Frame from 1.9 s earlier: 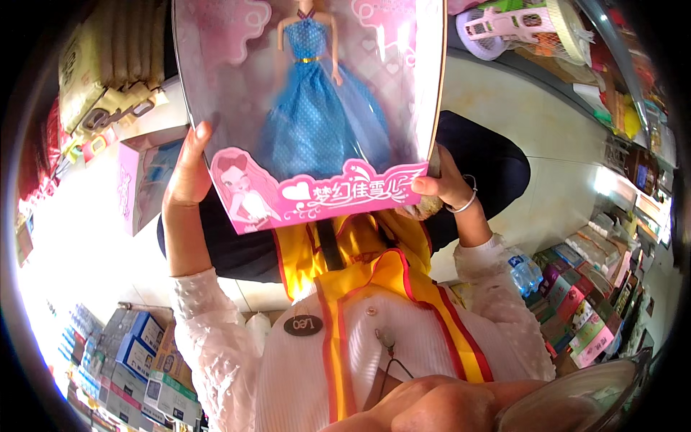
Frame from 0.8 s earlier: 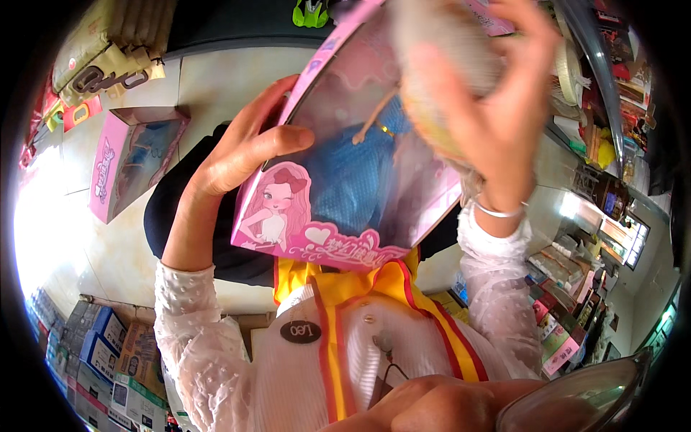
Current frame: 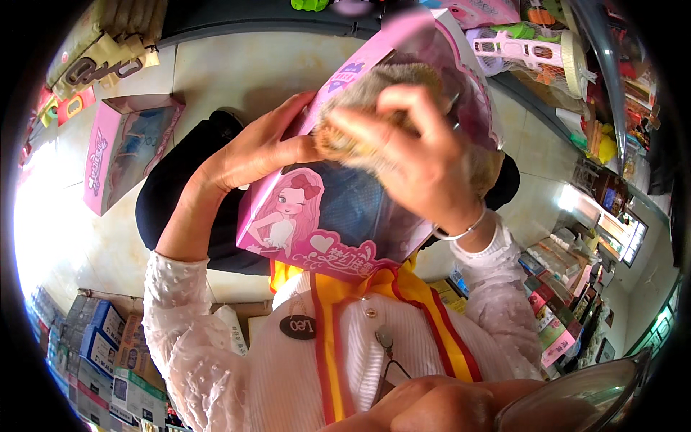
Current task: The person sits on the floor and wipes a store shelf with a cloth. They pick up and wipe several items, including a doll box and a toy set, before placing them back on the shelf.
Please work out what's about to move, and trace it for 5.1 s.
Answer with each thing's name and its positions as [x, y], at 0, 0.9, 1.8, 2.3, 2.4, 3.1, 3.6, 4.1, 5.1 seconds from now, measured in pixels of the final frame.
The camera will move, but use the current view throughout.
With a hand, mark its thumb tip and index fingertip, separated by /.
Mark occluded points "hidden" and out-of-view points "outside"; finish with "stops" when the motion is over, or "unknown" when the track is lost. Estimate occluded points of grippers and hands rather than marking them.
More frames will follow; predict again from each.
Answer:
pink doll box with blue-dress doll: [351, 178] [358, 161] [355, 161] [348, 159] [349, 157] [373, 153] [374, 142] [376, 146] [359, 160]
beige and orange cleaning cloth: [383, 113] [420, 146] [396, 177] [407, 142] [397, 144] [410, 152] [548, 203] [492, 147] [393, 199]
left hand: [323, 144]/[323, 99] [321, 159]/[326, 106] [328, 147]/[321, 110] [324, 141]/[326, 103] [323, 141]/[328, 104] [323, 148]/[330, 102] [300, 128]/[312, 90] [285, 135]/[304, 88] [319, 113]/[324, 99]
right hand: [384, 134]/[351, 105] [424, 125]/[419, 91] [381, 180]/[371, 147] [421, 147]/[454, 78] [394, 155]/[419, 86] [416, 151]/[420, 116] [588, 199]/[599, 162] [496, 146]/[511, 123] [409, 221]/[402, 187]

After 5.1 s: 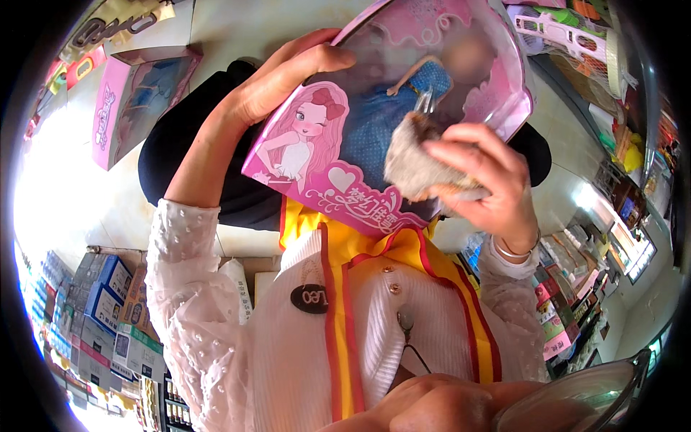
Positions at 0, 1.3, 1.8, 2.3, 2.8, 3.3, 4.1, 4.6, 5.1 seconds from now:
pink doll box with blue-dress doll: [389, 113] [412, 68] [402, 15] [380, 6] [396, 2] [364, 32] [362, 27] [439, 12] [383, 35]
beige and orange cleaning cloth: [423, 160] [511, 173] [561, 159] [502, 123] [372, 117] [538, 169] [457, 160] [507, 135] [435, 99]
left hand: [347, 56]/[353, 46] [355, 58]/[337, 12] [253, 7]/[297, 2] [267, 13]/[288, 4] [286, 27]/outside [213, 18]/outside [224, 36]/[253, 11] [267, 97]/[293, 32] [315, 66]/outside
right hand: [437, 186]/[435, 147] [533, 201]/[544, 145] [599, 176]/[610, 156] [543, 119]/[565, 111] [389, 121]/[402, 82] [552, 171]/[567, 142] [473, 138]/[476, 115] [528, 138]/[518, 88] [450, 68]/[456, 52]

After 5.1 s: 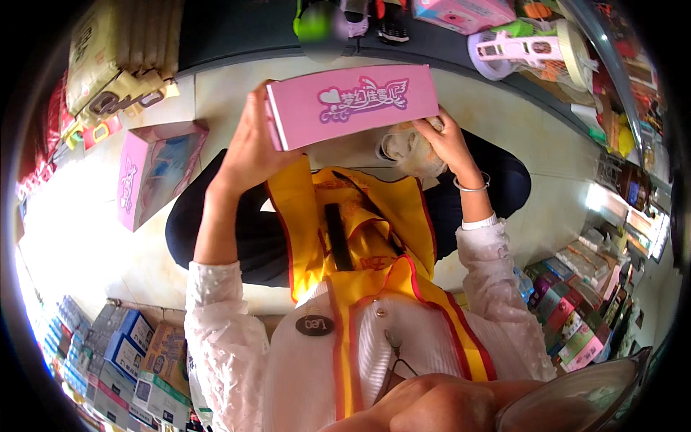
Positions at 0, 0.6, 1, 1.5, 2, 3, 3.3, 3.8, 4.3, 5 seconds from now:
pink doll box with blue-dress doll: [352, 106] [322, 121] [249, 144] [198, 169] [197, 148] [219, 157] [214, 155] [216, 158] [233, 166] [187, 168]
beige and orange cleaning cloth: [410, 151] [327, 147] [369, 73] [177, 34] [223, 7] outside [252, 4] [234, 19] outside [284, 83]
left hand: [300, 145]/[274, 82] [296, 145]/[285, 98] [252, 164]/[229, 115] [226, 173]/[209, 141] [195, 174]/[185, 143] [234, 161]/[219, 138] [226, 173]/[218, 144] [233, 179]/[231, 143] [258, 176]/[239, 135] [200, 171]/[179, 135]
right hand: [418, 120]/[422, 102] [319, 136]/[327, 107] [370, 23]/[380, 7] [161, 6]/outside outside outside [268, 10]/[262, 1] outside outside [261, 84]/[257, 76]

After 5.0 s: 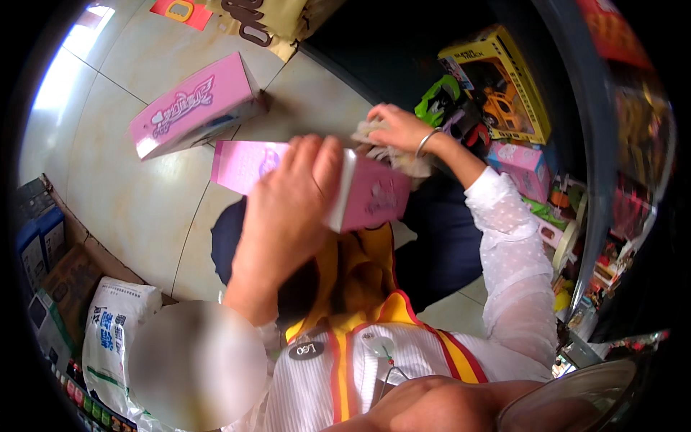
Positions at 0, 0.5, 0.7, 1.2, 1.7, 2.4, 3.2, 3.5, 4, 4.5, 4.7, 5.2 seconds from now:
pink doll box with blue-dress doll: [318, 184] [372, 180] [359, 180] [327, 193] [327, 193] [327, 193] [422, 172] [405, 180] [437, 175] [424, 181] [423, 184] [421, 186]
beige and orange cleaning cloth: [389, 149] [398, 141] [389, 154] [371, 154] [376, 129] [288, 137] [355, 138] [352, 113] [375, 120] [365, 115] stops
left hand: [321, 193]/[334, 144] [308, 176]/[324, 121] [299, 187]/[316, 123] [337, 151]/[349, 109] [362, 79]/[350, 46] [176, 65]/[234, 27] [346, 138]/[337, 81] [361, 124]/[335, 74] [418, 162]/[377, 63] [413, 144]/[353, 66] stops
right hand: [373, 133]/[370, 121] [417, 120]/[408, 98] [393, 131]/[386, 111] [405, 135]/[378, 106] [453, 116]/[451, 81] [361, 220]/[399, 168] [412, 185]/[469, 124] [413, 198]/[471, 125] [425, 188]/[508, 128] [422, 193]/[498, 129] [419, 194]/[494, 131] [417, 200]/[493, 134]

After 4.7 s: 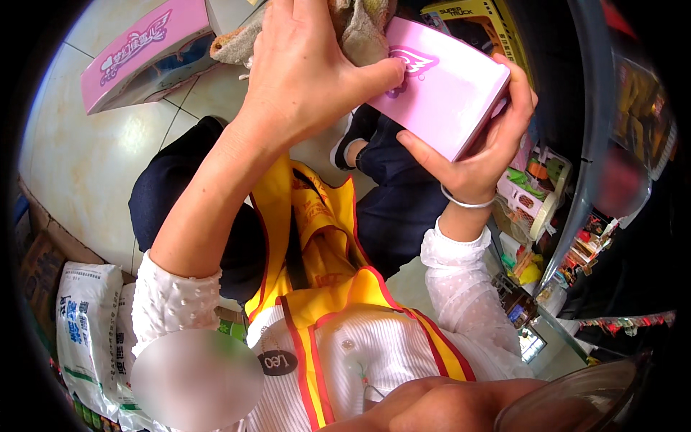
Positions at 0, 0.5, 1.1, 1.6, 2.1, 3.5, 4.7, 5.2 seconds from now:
pink doll box with blue-dress doll: [430, 86] [428, 87] [431, 17] outside outside outside outside hidden
pink doll box with blue-dress doll: [149, 56] [149, 56] [149, 56] [149, 56] [149, 56] [149, 56] [315, 7] outside
beige and orange cleaning cloth: [345, 30] [341, 26] [319, 52] [248, 110] [246, 115] [237, 119] [238, 134] [242, 132]
left hand: [401, 69]/outside [396, 64]/outside [312, 82]/[294, 45] [342, 121]/[317, 99] [334, 132]/[312, 105] [317, 143]/[299, 110] [298, 164]/[306, 142] [298, 170]/[309, 150]
right hand: [405, 129]/[503, 62] [402, 136]/[501, 64] [466, 95]/[545, 45] outside outside outside [410, 62]/outside outside

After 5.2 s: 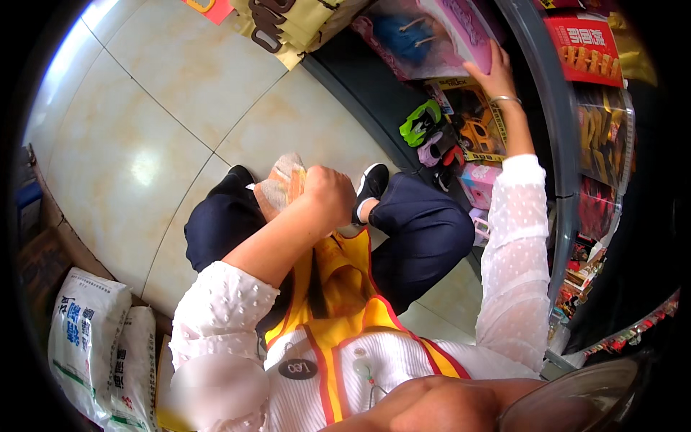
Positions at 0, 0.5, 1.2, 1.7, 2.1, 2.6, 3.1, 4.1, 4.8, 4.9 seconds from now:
beige and orange cleaning cloth: [281, 184] [277, 186] [272, 190] [274, 181] [294, 159] [338, 200] [439, 214] [446, 234] [457, 257] [478, 278]
small pink and blue toy box: [479, 184] [479, 184] [479, 184] [479, 184] [479, 184] [479, 184] [479, 184] [491, 196] [512, 217] [503, 217]
left hand: [327, 219]/[336, 204] [320, 223]/[325, 200] [316, 223]/[325, 200] [333, 206]/[327, 185] [328, 195]/[331, 175] [333, 234]/[349, 211] [450, 208]/[448, 189] [474, 186]/[506, 173] [493, 216]/[531, 185] [490, 218]/[521, 180]
right hand: [465, 63]/[492, 38] [458, 41]/[490, 16] [458, 45]/[487, 17] [408, 160]/[406, 132] [357, 225]/[360, 217] [362, 236]/[364, 228] [425, 245]/[433, 197] [448, 236]/[444, 223] [455, 273]/[452, 253] [475, 290]/[480, 267]

